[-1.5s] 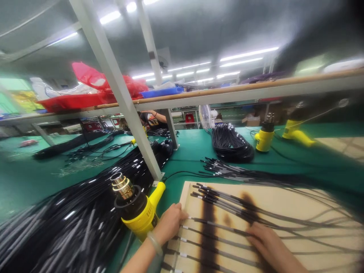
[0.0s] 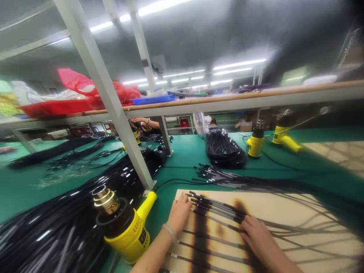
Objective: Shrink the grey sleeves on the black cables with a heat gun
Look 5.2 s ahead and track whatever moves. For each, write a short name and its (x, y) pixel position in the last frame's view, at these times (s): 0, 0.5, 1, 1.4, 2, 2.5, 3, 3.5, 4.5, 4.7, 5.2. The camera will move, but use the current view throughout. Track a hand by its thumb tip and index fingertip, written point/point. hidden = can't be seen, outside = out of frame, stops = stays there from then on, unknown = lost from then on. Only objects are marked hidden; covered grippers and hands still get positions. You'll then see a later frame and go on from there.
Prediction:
black cable with grey sleeve: (227, 224) (226, 230) (226, 233) (226, 231) (226, 231) (226, 230) (224, 229) stops
left hand: (188, 208)/(192, 211) (181, 217)/(183, 225) (174, 222)/(180, 227) (175, 221)/(182, 224) (175, 220)/(180, 226) (174, 221)/(181, 225) (173, 219)/(181, 220) (191, 206)/(196, 209) (180, 215)/(185, 220) (177, 212)/(183, 214) (174, 211)/(178, 213)
right hand: (245, 233)/(243, 236) (249, 237)/(248, 240) (240, 238)/(240, 244) (240, 235)/(240, 242) (243, 235)/(241, 241) (254, 236)/(252, 241) (253, 231)/(248, 229) (256, 218)/(248, 218) (244, 224)/(242, 227) (241, 224)/(240, 228) (238, 222)/(236, 228)

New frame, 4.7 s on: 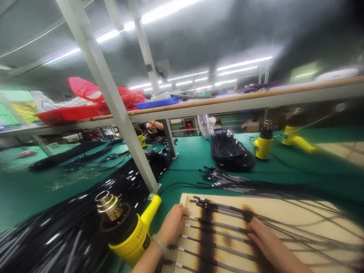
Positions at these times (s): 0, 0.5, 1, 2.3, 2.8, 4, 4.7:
left hand: (182, 217)/(188, 219) (178, 215)/(183, 217) (178, 219)/(191, 207) (195, 207)/(202, 208) (199, 207)/(205, 207) (181, 207)/(187, 207) (184, 209)/(187, 215)
right hand: (251, 232)/(249, 237) (247, 230)/(245, 236) (246, 230)/(244, 236) (264, 219)/(260, 222) (261, 226)/(255, 227) (244, 223)/(240, 226) (255, 224)/(251, 230)

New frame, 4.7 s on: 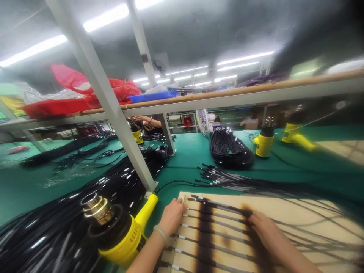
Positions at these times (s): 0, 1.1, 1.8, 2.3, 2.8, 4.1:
black cable with grey sleeve: (230, 207) (228, 201) (235, 189) stops
left hand: (182, 209)/(185, 214) (195, 199)/(201, 200) (191, 204)/(196, 207) (192, 200)/(196, 204) (185, 198)/(190, 203) (183, 204)/(189, 208)
right hand: (255, 224)/(250, 230) (261, 210)/(251, 210) (245, 216)/(247, 221) (240, 213)/(241, 216) (239, 207)/(238, 211) (240, 209)/(239, 212)

